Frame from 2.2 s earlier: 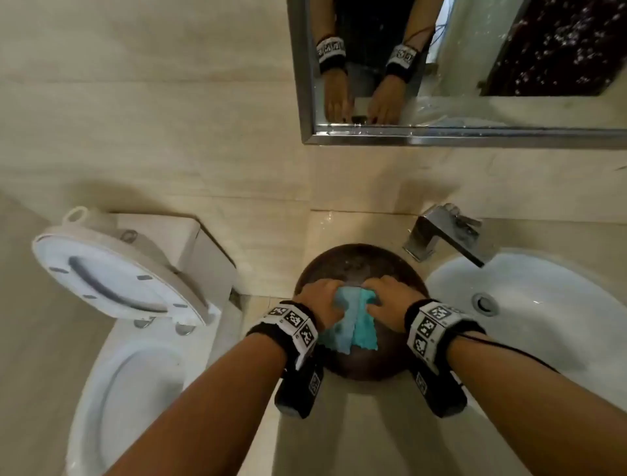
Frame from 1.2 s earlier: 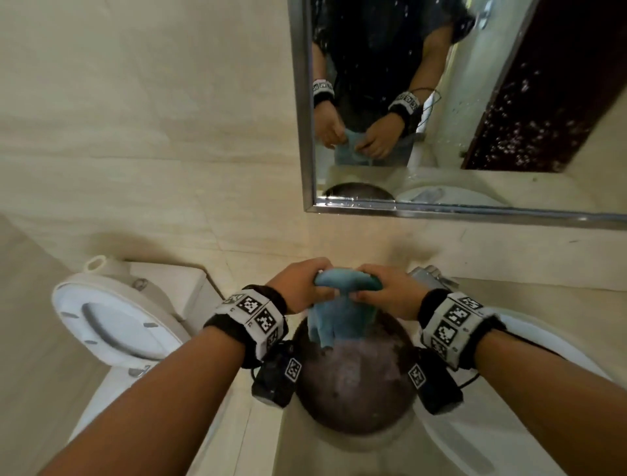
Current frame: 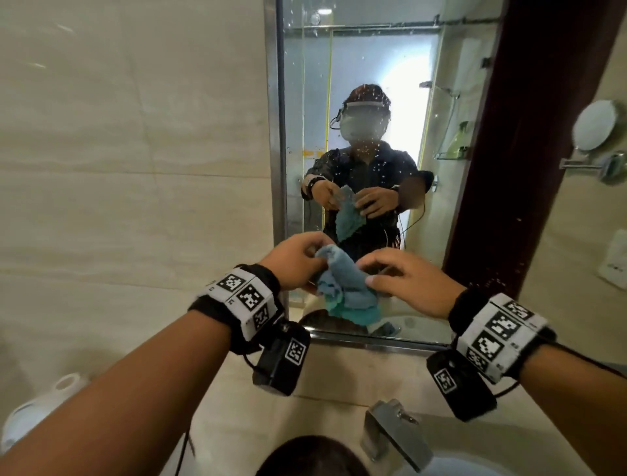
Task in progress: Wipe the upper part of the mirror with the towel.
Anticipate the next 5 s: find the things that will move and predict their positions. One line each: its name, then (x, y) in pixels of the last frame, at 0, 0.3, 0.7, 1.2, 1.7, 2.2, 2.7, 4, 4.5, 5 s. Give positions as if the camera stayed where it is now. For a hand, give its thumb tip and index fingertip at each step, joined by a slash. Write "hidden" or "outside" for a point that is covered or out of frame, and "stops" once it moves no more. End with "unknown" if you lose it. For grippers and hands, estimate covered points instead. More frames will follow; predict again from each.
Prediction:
blue towel: (346, 286) (347, 269) (343, 231) (349, 169) (373, 71) (351, 33) (351, 33) (354, 13) outside outside
left hand: (329, 257)/(338, 257) (331, 246)/(352, 243) (340, 217)/(333, 196) (347, 178)/(344, 146) (333, 110)/(327, 60) (338, 108)/(328, 10) stops
right hand: (362, 278)/(352, 272) (347, 273)/(341, 245) (332, 223)/(346, 210) (341, 174)/(351, 131) (378, 73)/(375, 44) (359, 30)/(355, 15) (356, 30)/outside (361, 45)/(348, 20) (374, 3)/outside outside

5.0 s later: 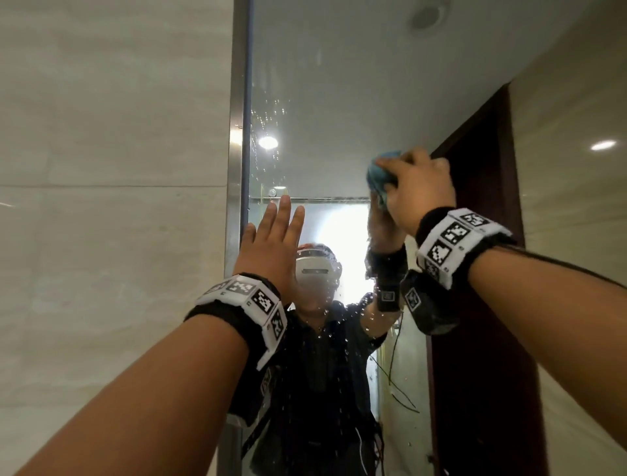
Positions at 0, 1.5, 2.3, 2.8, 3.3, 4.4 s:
blue towel: (383, 177) (333, 173) (301, 151) (321, 174) (317, 163) (322, 131)
left hand: (316, 303)/(299, 205) (316, 251)/(290, 165) (300, 255)/(279, 159) (320, 180)/(315, 123) (309, 186)/(320, 152) (321, 156)/(324, 113)
right hand: (388, 188)/(376, 164) (334, 176)/(322, 161) (307, 162)/(289, 144) (337, 182)/(312, 155) (358, 171)/(363, 130) (330, 177)/(341, 121)

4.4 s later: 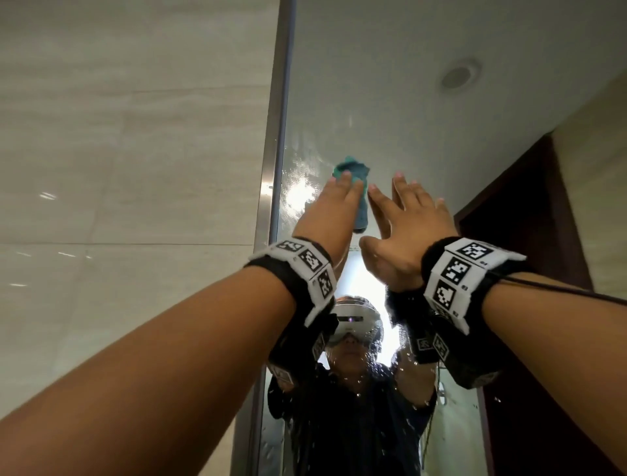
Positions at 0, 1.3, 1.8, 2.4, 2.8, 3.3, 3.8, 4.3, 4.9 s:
blue towel: (353, 188) (315, 171) (340, 187) (360, 246) (302, 218) (322, 238) (327, 249) (372, 256) (399, 266)
left hand: (351, 214)/(355, 171) (321, 199)/(322, 158) (344, 211)/(348, 174) (353, 282)/(371, 234) (308, 243)/(309, 205) (326, 272)/(328, 227) (330, 288)/(336, 243) (364, 301)/(383, 257) (370, 293)/(399, 254)
right hand: (361, 235)/(372, 178) (377, 258)/(417, 189) (375, 259)/(417, 192) (375, 254)/(419, 191) (360, 303)/(384, 213) (359, 301)/(384, 214) (359, 301)/(382, 214) (360, 289)/(383, 214) (407, 336)/(436, 236)

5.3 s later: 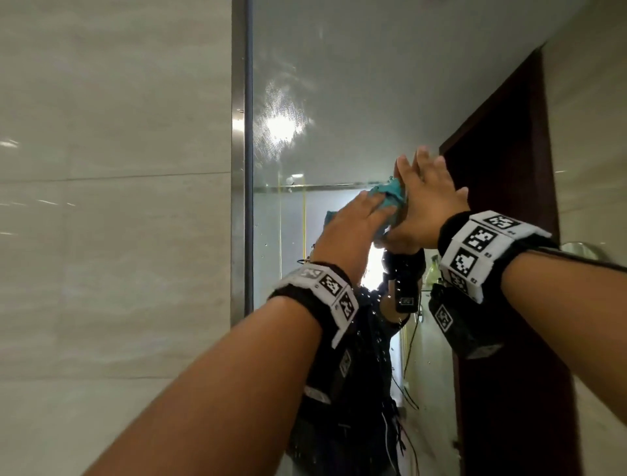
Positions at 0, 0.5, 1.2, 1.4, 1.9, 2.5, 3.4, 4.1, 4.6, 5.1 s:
blue towel: (387, 200) (371, 170) (305, 206) (329, 237) (303, 214) (284, 172) (351, 176) (396, 236) (391, 229) (406, 218)
left hand: (371, 230)/(392, 196) (364, 198)/(382, 167) (303, 242)/(312, 201) (312, 270)/(332, 234) (298, 242)/(312, 210) (288, 196)/(288, 159) (350, 205)/(367, 173) (381, 274)/(403, 232) (380, 272)/(401, 226) (391, 260)/(419, 214)
right hand: (377, 243)/(401, 155) (376, 245)/(404, 154) (336, 260)/(360, 170) (337, 261)/(361, 169) (334, 263)/(359, 170) (336, 263)/(360, 170) (384, 276)/(410, 177) (388, 267)/(409, 178) (386, 271)/(409, 177) (414, 276)/(467, 185)

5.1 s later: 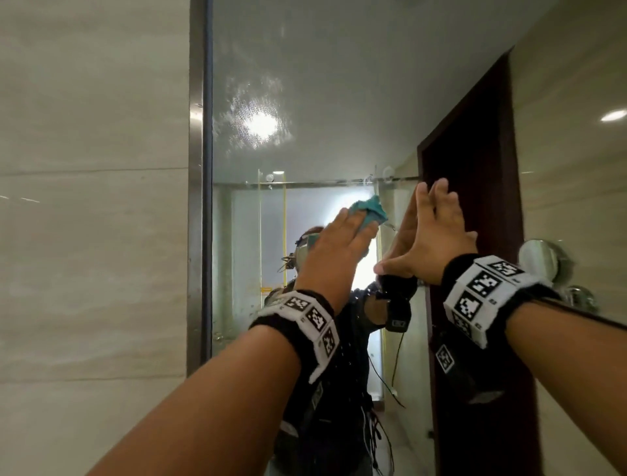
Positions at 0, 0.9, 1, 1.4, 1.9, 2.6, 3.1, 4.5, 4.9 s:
blue towel: (364, 216) (282, 259) (278, 241) (275, 256) (298, 260) (265, 230) (296, 288) (352, 311) (322, 276)
left hand: (350, 258)/(376, 212) (273, 308)/(289, 259) (263, 284)/(279, 240) (268, 303)/(287, 267) (288, 292)/(308, 263) (258, 258)/(275, 241) (289, 321)/(307, 294) (342, 346)/(365, 328) (307, 305)/(330, 281)
right hand: (371, 273)/(423, 184) (303, 288)/(332, 190) (304, 288)/(333, 189) (306, 286)/(332, 190) (309, 285)/(332, 190) (306, 288)/(332, 190) (321, 289)/(341, 189) (375, 295)/(369, 215) (367, 298)/(349, 225)

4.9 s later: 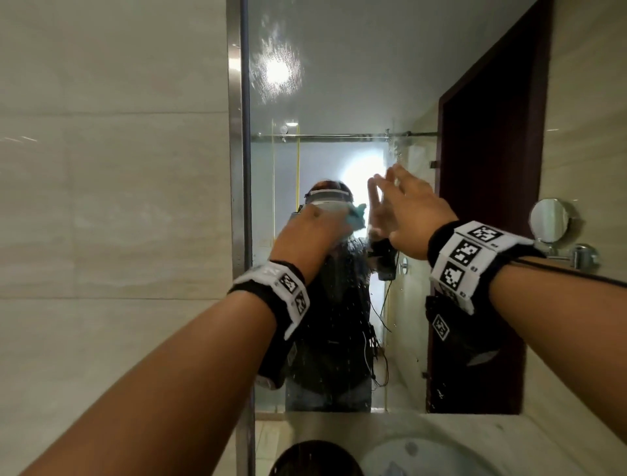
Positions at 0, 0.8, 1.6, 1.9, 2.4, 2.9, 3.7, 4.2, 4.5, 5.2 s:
blue towel: (351, 217) (352, 213) (335, 189) (354, 265) (300, 243) (301, 233) (306, 254) (305, 250) (265, 210) (342, 251)
left hand: (337, 242)/(358, 221) (331, 254)/(348, 233) (324, 213)/(342, 197) (338, 302)/(363, 282) (281, 283)/(304, 255) (287, 276)/(299, 248) (292, 284)/(311, 263) (278, 287)/(301, 260) (260, 243)/(274, 225) (332, 279)/(348, 267)
right hand: (390, 236)/(378, 171) (384, 240)/(377, 175) (387, 239)/(376, 177) (380, 239)/(377, 177) (343, 269)/(355, 185) (343, 271)/(353, 185) (342, 271)/(353, 186) (343, 271)/(353, 185) (341, 270)/(353, 184) (350, 268)/(359, 183)

